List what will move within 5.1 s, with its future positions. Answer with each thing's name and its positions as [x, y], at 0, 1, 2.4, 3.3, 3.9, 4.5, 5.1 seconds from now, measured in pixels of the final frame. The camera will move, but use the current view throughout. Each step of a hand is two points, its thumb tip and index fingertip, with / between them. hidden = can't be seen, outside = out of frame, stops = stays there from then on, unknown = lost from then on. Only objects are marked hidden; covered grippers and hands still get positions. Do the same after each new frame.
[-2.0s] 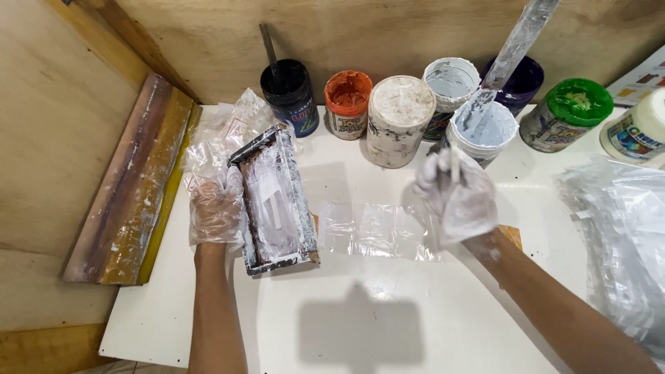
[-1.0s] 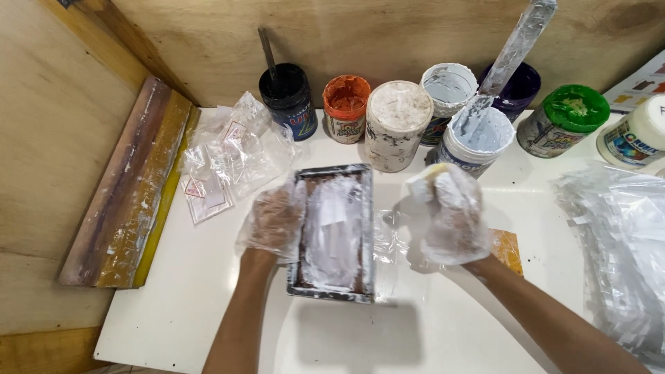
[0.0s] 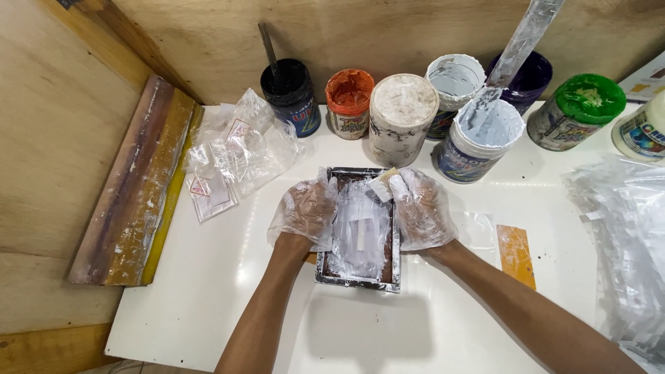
small ink-stained squeegee: [383, 185] [365, 189] [364, 269] [361, 246] [371, 209] [353, 218] [355, 255]
left hand: [330, 196]/[331, 195] [333, 202]/[326, 201] [340, 199]/[319, 180] [337, 198]/[321, 183] [337, 209]/[324, 191] [331, 199]/[323, 195] [339, 226]/[325, 191]
right hand: [371, 187]/[371, 177] [358, 194]/[362, 178] [385, 273]/[377, 274] [370, 242]/[369, 251] [379, 211]/[373, 210] [363, 229]/[359, 225] [361, 255]/[358, 265]

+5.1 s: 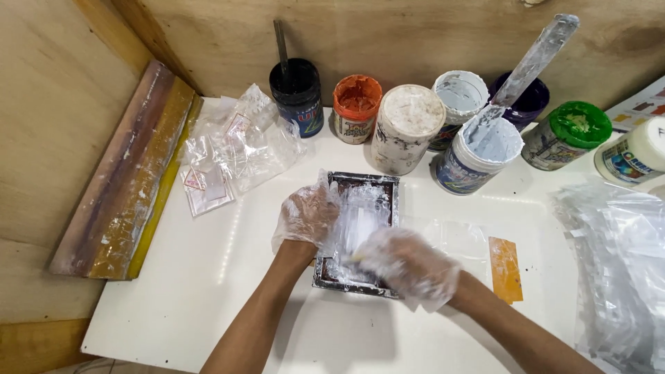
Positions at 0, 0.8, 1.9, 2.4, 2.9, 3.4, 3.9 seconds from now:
small ink-covered screen printing frame: [359, 233] [356, 231] [284, 200] [284, 197] [282, 196] [281, 197] [330, 223]
small ink-stained squeegee: [359, 258] [424, 196] [463, 190] [480, 180] [369, 242] [365, 234] [404, 194]
left hand: [338, 228]/[326, 193] [331, 196]/[322, 198] [238, 183]/[233, 190] [248, 185]/[237, 188] [235, 176]/[230, 189] [241, 187]/[232, 190] [311, 194]/[299, 197]
right hand: [364, 258]/[361, 268] [433, 209]/[433, 206] [455, 181]/[451, 191] [473, 170]/[465, 185] [375, 243]/[375, 245] [363, 233]/[360, 238] [417, 181]/[411, 184]

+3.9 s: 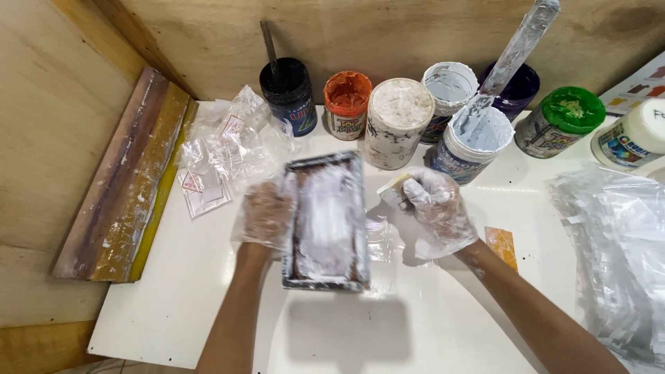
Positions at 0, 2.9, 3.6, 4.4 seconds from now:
small ink-covered screen printing frame: [325, 221] [347, 239] [337, 223] [265, 188]
small ink-stained squeegee: [395, 189] [360, 234] [406, 188] [423, 175]
left hand: [306, 193]/[294, 196] [295, 193]/[297, 193] [312, 193]/[295, 190] [231, 172]/[230, 183]
right hand: [407, 176]/[401, 178] [370, 233]/[360, 238] [413, 181]/[414, 197] [429, 171]/[423, 176]

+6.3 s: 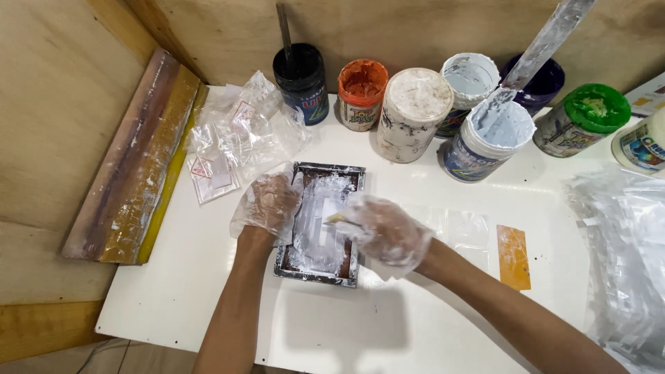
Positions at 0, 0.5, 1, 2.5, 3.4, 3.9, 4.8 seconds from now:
small ink-covered screen printing frame: [321, 223] [324, 224] [324, 223] [269, 189] [394, 227] stops
small ink-stained squeegee: [337, 221] [329, 219] [319, 268] [414, 164] [472, 185] [465, 186] [430, 196]
left hand: [255, 175]/[262, 173] [298, 197]/[291, 192] [301, 205]/[291, 194] [241, 161]/[235, 171] [362, 217]/[352, 199] [367, 215]/[358, 198] [370, 201]/[366, 191]
right hand: [342, 223]/[333, 229] [321, 221]/[328, 221] [332, 251]/[333, 267] [418, 154]/[417, 168] [479, 177]/[468, 189] [474, 180]/[468, 192] [429, 196]/[429, 203]

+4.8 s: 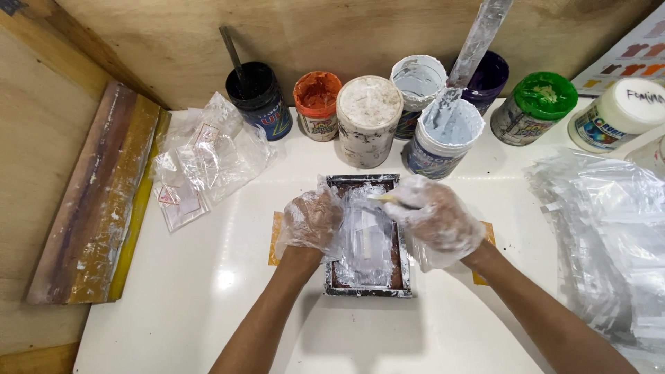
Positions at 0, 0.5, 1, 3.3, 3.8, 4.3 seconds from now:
small ink-stained squeegee: [386, 199] [357, 218] [361, 254] [367, 213] [364, 209] [365, 250]
left hand: [336, 208]/[332, 199] [337, 211]/[337, 210] [290, 210]/[316, 194] [289, 207]/[323, 189] [293, 210]/[322, 192] [338, 214]/[331, 192]
right hand: [384, 200]/[386, 207] [371, 231]/[364, 234] [370, 249]/[372, 261] [374, 216]/[376, 217] [379, 210]/[377, 212] [375, 241]/[366, 248]

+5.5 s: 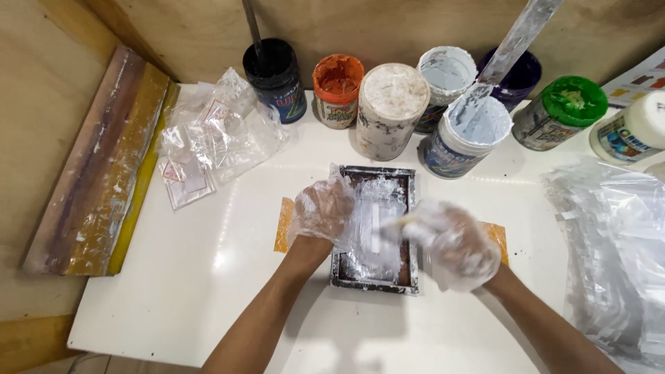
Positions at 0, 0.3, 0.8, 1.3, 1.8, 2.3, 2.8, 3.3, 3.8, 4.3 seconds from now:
small ink-covered screen printing frame: [375, 228] [375, 226] [379, 228] [333, 204] [310, 191] [331, 208] [383, 232] stops
small ink-stained squeegee: [398, 223] [432, 196] [440, 196] [444, 198] [452, 204] [516, 184] [445, 207] [424, 224] [391, 233] [387, 274]
left hand: [302, 196]/[334, 177] [315, 188]/[314, 187] [345, 197]/[337, 185] [303, 178]/[293, 185] [276, 178]/[269, 180] [311, 170]/[298, 181] [344, 208]/[343, 197] [352, 212]/[352, 193] [362, 209]/[351, 208] [351, 188]/[346, 185]
right hand: [412, 236]/[401, 243] [442, 193]/[438, 211] [448, 195]/[452, 212] [455, 195]/[461, 218] [456, 197]/[459, 218] [522, 168]/[512, 187] [435, 223]/[445, 216] [415, 221]/[415, 228] [395, 233]/[395, 239] [394, 259]/[390, 275]

